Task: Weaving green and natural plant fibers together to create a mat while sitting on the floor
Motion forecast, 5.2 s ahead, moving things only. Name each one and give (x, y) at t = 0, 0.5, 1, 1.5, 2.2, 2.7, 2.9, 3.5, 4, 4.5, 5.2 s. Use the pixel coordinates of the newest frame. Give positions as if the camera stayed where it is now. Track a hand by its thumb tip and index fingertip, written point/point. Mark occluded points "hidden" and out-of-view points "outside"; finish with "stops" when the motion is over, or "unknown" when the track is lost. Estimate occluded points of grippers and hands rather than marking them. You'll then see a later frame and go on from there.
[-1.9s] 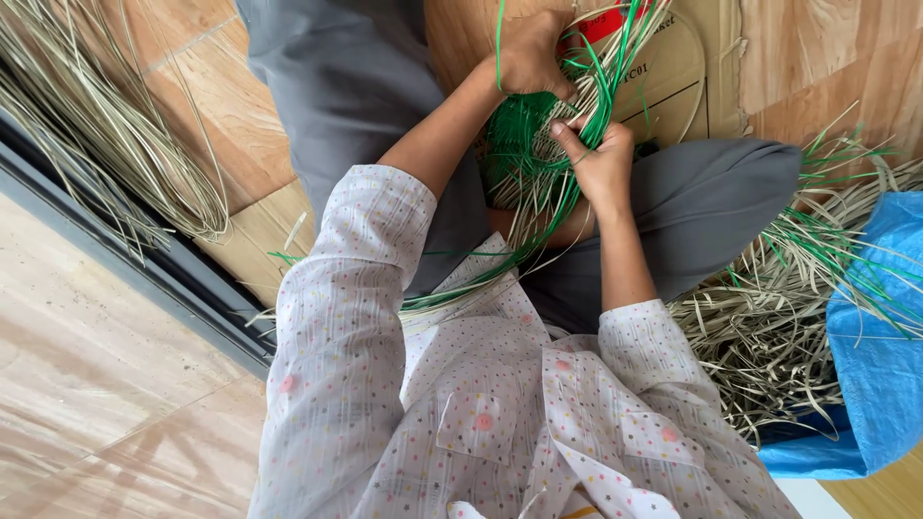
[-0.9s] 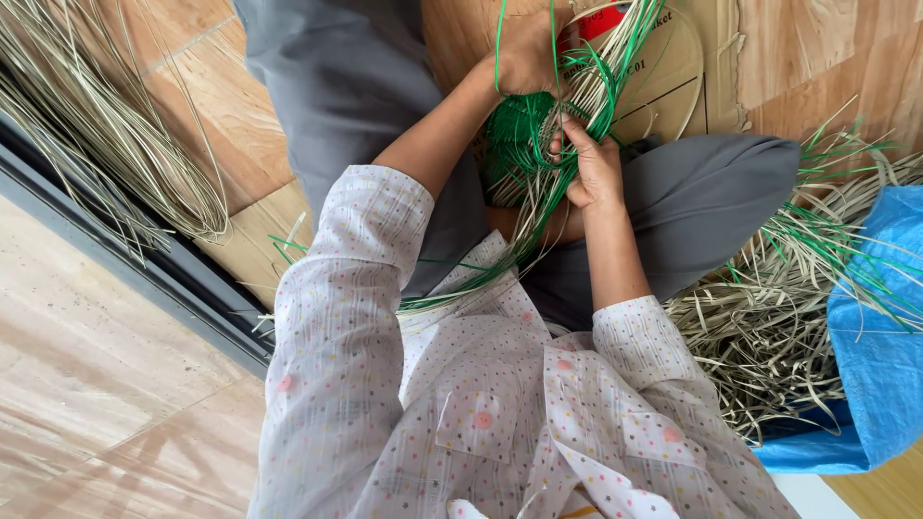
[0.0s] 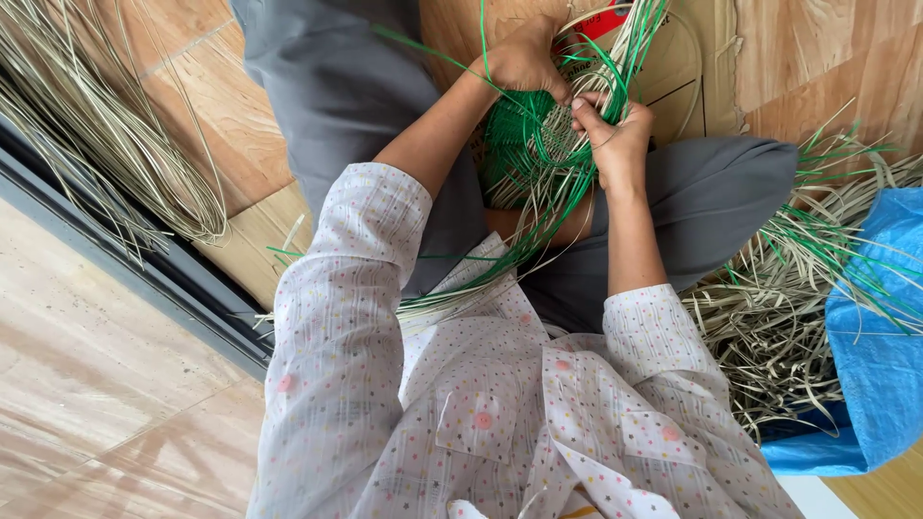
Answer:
left hand: (570, 104)/(573, 71) (571, 97)/(570, 61) (570, 101)/(575, 55) (569, 98)/(581, 58) (569, 96)/(563, 58) (569, 105)/(571, 58) (567, 100)/(567, 52) (551, 68)/(559, 75) (566, 90)/(557, 77) (549, 98)/(558, 76) (552, 95)/(555, 81)
right hand: (575, 99)/(578, 100) (579, 83)/(582, 86) (576, 86)/(589, 96) (577, 91)/(596, 95) (551, 143)/(552, 143) (554, 139)/(554, 136) (557, 132)/(557, 134) (550, 129)/(553, 132) (557, 127)/(561, 133) (572, 111)/(573, 115) (571, 92)/(575, 99)

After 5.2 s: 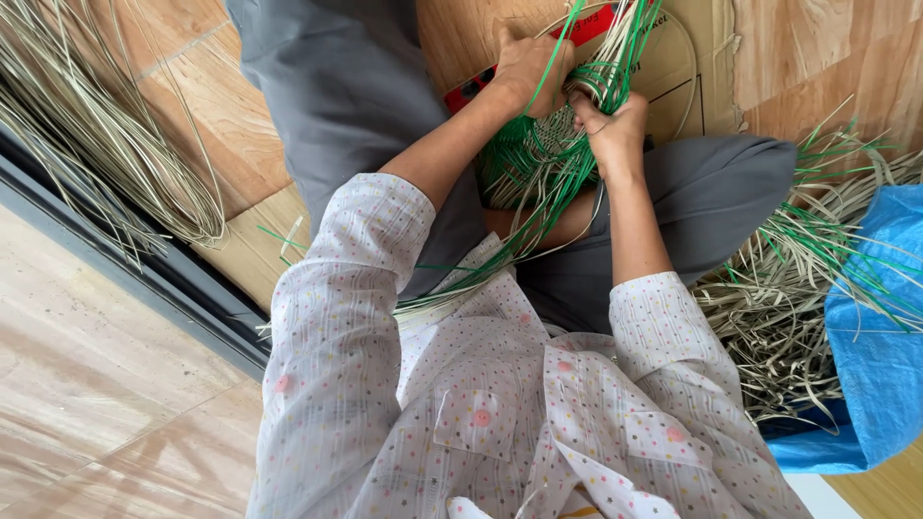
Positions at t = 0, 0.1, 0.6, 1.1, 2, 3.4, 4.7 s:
left hand: (552, 93)/(555, 78) (564, 89)/(554, 76) (569, 89)/(549, 82) (556, 112)/(579, 63) (560, 95)/(550, 88) (555, 98)/(549, 91) (571, 98)/(554, 78)
right hand: (571, 90)/(575, 97) (572, 86)/(579, 97) (554, 121)/(559, 127) (564, 121)/(564, 118) (577, 97)/(592, 110) (566, 127)/(573, 142) (572, 107)/(572, 112)

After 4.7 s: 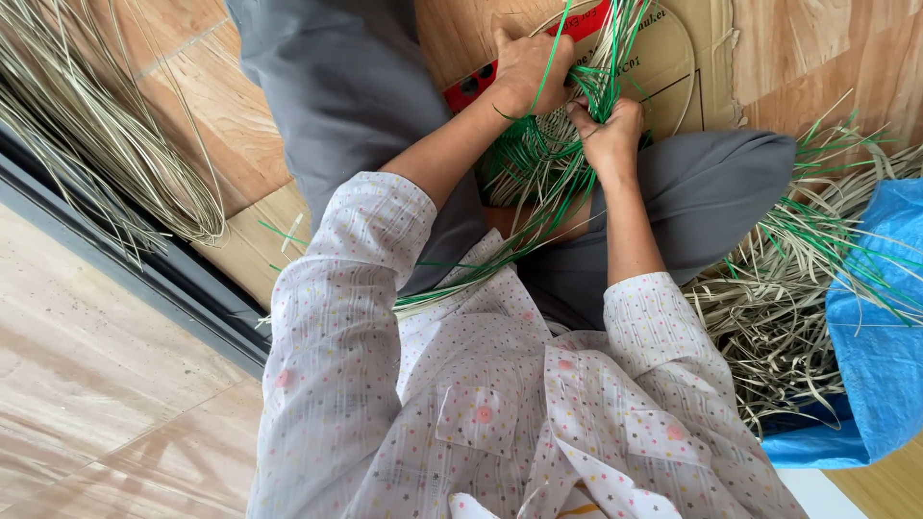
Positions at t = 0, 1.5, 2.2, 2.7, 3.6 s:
green and natural fiber woven mat: (548, 137) (548, 138) (539, 140) (544, 145) (549, 170)
left hand: (571, 95)/(555, 74) (558, 93)/(555, 69) (553, 92)/(550, 82) (561, 132)/(553, 91) (569, 87)/(567, 91)
right hand: (572, 104)/(573, 109) (573, 97)/(579, 102) (563, 123)/(564, 115) (575, 125)/(579, 120) (581, 125)/(590, 125)

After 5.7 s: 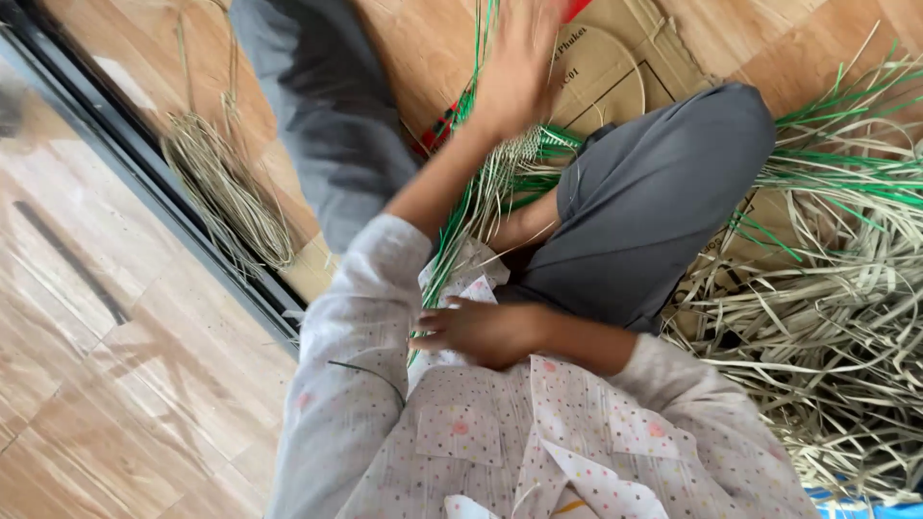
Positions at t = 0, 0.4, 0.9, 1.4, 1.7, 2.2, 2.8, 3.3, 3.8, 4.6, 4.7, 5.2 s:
green and natural fiber woven mat: hidden (504, 138) (508, 137) (510, 131) (508, 131) (503, 121) (494, 85) (509, 123) (509, 127) (509, 147) (513, 146) (514, 129)
single green fiber strand: hidden hidden (549, 124) (635, 100) hidden hidden hidden hidden hidden hidden hidden hidden
right hand: (467, 343)/(423, 344) (550, 124)/(548, 115) (550, 126)/(560, 123) (721, 83)/(732, 74) (782, 131)/(784, 131) (800, 204)/(826, 211) (562, 96)/(560, 94) (566, 118)/(557, 115) (526, 141)/(528, 116) (528, 129)/(533, 118) (527, 127)/(529, 114) (531, 111)/(528, 110)

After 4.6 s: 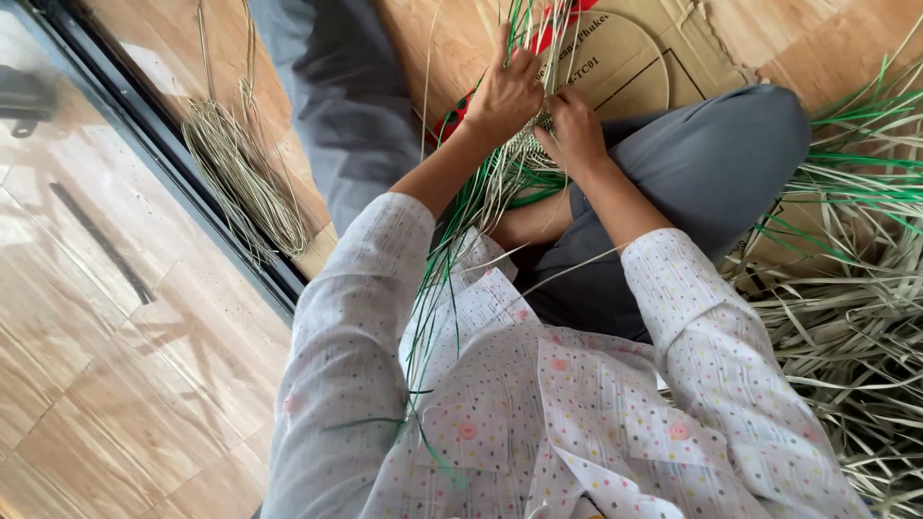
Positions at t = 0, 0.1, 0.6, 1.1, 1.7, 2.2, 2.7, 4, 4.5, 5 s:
left hand: (523, 97)/(525, 96) (515, 114)/(512, 122) (332, 276)/(341, 297) (516, 99)/(527, 104) (515, 106)/(534, 106) (521, 105)/(521, 113) (521, 103)/(532, 111) (517, 108)/(527, 111) (508, 110)/(521, 115) (520, 115)/(530, 117)
right hand: (536, 123)/(541, 112) (534, 121)/(536, 108) (539, 105)/(536, 103) (529, 108)/(530, 105) (529, 104)/(531, 94) (535, 107)/(536, 102) (532, 105)/(533, 103) (535, 103)/(538, 97) (529, 129)/(528, 122) (543, 109)/(543, 102)

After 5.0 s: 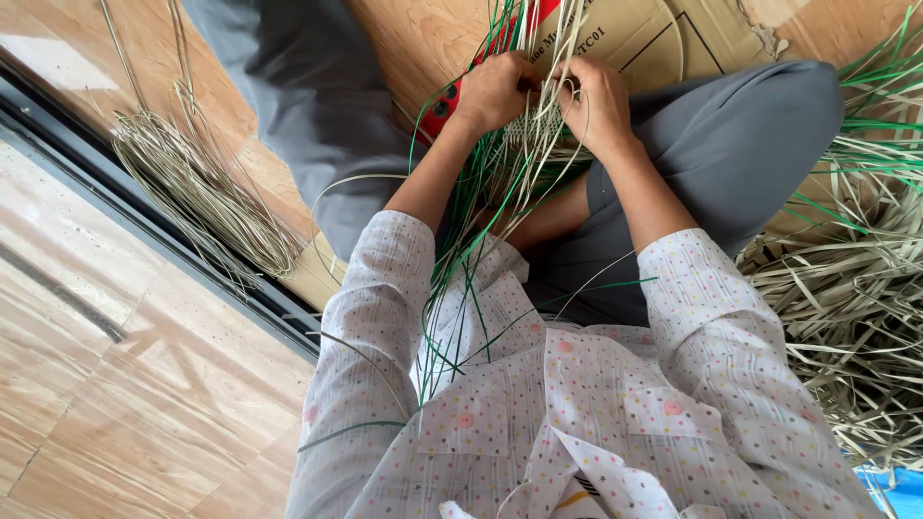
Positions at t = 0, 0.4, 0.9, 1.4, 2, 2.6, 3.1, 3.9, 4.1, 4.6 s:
left hand: (527, 93)/(539, 95) (528, 87)/(546, 91) (526, 87)/(538, 90) (519, 86)/(535, 87) (524, 87)/(542, 89) (526, 89)/(539, 90) (528, 88)/(546, 89) (521, 87)/(537, 91) (524, 86)/(539, 93) (510, 82)/(519, 89)
right hand: (555, 86)/(554, 77) (562, 90)/(553, 77) (554, 87)/(552, 80) (544, 82)/(557, 76) (567, 87)/(556, 77) (539, 84)/(551, 85) (547, 106)/(546, 97) (554, 90)/(549, 82) (560, 86)/(556, 81) (561, 72)/(559, 69)

